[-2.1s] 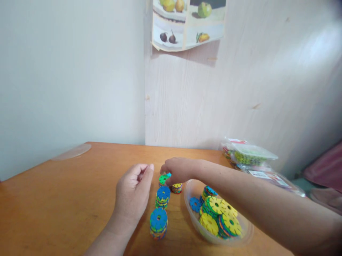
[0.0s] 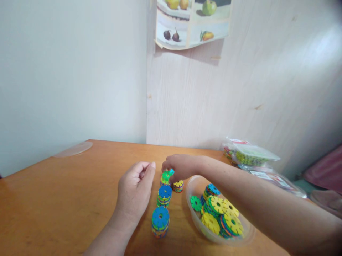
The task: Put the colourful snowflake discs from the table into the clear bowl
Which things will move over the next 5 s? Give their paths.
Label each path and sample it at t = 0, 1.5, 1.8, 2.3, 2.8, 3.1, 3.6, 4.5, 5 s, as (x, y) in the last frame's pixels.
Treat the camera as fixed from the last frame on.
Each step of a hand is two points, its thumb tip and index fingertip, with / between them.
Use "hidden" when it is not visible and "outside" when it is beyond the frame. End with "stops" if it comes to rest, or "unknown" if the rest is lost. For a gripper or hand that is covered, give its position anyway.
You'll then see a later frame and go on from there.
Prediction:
small green snowflake disc: (167, 176) (196, 204) (196, 204) hidden hidden hidden hidden hidden hidden
lime green snowflake disc: (165, 181) (165, 180) (178, 173) (196, 203) (196, 203) (196, 203) (196, 203) hidden hidden
light blue snowflake disc: (172, 172) (172, 172) (172, 172) (172, 172) (172, 172) (170, 172) (188, 174) (196, 204) (196, 204)
small green snowflake disc: hidden hidden hidden hidden hidden hidden (171, 172) (171, 172) (177, 167)
right hand: (172, 183)/(164, 173) (171, 186)/(163, 176) (185, 183)/(176, 171) (204, 189)/(196, 177) (175, 177)/(171, 166) (172, 178)/(170, 171) (193, 181)/(186, 172) (177, 176)/(172, 168) (181, 174)/(176, 166)

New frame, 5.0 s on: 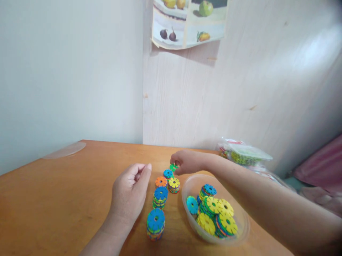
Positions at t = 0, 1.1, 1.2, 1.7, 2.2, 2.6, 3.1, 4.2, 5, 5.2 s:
small green snowflake disc: (173, 168) (193, 206) (196, 209) (194, 201) stops
blue snowflake disc: (161, 193) (161, 193) (161, 193) (161, 193) (161, 193) (161, 193) (161, 193) (161, 190) (192, 188) (195, 196)
left hand: (151, 168)/(150, 176) (151, 167)/(148, 174) (151, 167)/(148, 174) (151, 168)/(148, 175) (153, 169)/(149, 176) (157, 173)/(152, 177) (162, 176)/(157, 177) (167, 199)/(165, 195) (195, 196)/(200, 185) (196, 194)/(200, 184)
right hand: (177, 175)/(172, 167) (207, 204)/(194, 216) (205, 206)/(193, 222) (203, 196)/(191, 202) (234, 173)/(231, 180) (226, 180)/(226, 190) (223, 180)/(224, 191) (222, 178)/(215, 177) (225, 176)/(217, 178) (225, 176)/(217, 179)

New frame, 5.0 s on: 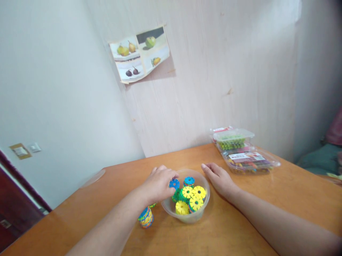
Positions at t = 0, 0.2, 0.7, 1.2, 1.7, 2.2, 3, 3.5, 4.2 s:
blue snowflake disc: hidden hidden (152, 192) (153, 184) (175, 190) (175, 198) (176, 202) stops
left hand: (172, 190)/(179, 180) (172, 188)/(178, 179) (151, 196)/(155, 189) (155, 189)/(159, 182) (175, 196)/(180, 190) (172, 190)/(175, 198) (162, 178)/(167, 181) (154, 185)/(154, 183) (153, 182)/(153, 178)

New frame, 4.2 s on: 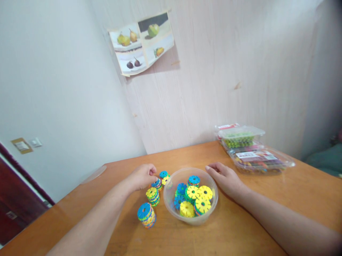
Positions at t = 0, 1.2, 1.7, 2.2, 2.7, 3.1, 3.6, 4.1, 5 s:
small orange snowflake disc: hidden hidden (147, 175) (180, 182) (182, 188) stops
small blue snowflake disc: (156, 182) (156, 182) (156, 182) (156, 182) (156, 182) (156, 182) (156, 182) (156, 182) (164, 171)
left hand: (156, 180)/(156, 176) (153, 190)/(156, 185) (148, 175)/(148, 176) (177, 179)/(179, 179) (179, 182)/(186, 184) (190, 196)/(200, 192) (187, 193)/(192, 190) (156, 181)/(157, 179) (165, 177)/(168, 170)

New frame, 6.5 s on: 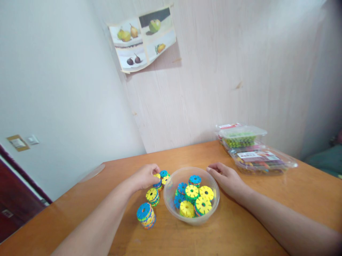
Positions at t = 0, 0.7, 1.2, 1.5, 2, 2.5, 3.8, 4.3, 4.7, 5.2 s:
small yellow snowflake disc: (157, 176) (183, 188) stops
yellow snowflake disc: (152, 194) (152, 194) (152, 194) (153, 192) (164, 178) (178, 193) (180, 200) stops
large blue snowflake disc: (144, 210) (144, 210) (144, 210) (144, 210) (144, 210) (144, 210) (144, 210) (144, 211) (144, 211) (167, 187)
left hand: (158, 181)/(160, 176) (177, 182)/(183, 174) (155, 194)/(157, 189) (154, 197)/(156, 191) (166, 183)/(168, 178) (177, 199)/(185, 194) (163, 186)/(168, 189) (145, 221)/(151, 208) (144, 221)/(151, 210) (164, 195)/(173, 187)

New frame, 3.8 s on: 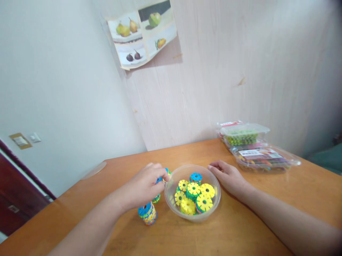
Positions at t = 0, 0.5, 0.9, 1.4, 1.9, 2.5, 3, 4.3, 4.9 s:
large blue snowflake disc: (145, 208) (145, 208) (145, 208) (167, 184) (180, 197) (180, 197) (180, 197) hidden hidden
large green snowflake disc: hidden hidden hidden (145, 211) (145, 211) (145, 208) (170, 185) (180, 198) (180, 198)
left hand: (163, 184)/(168, 186) (146, 218)/(152, 205) (144, 218)/(151, 207) (165, 192)/(174, 184) (165, 187)/(172, 184) (145, 218)/(149, 207) (165, 193)/(176, 185) (147, 210)/(149, 206) (145, 216)/(150, 209)

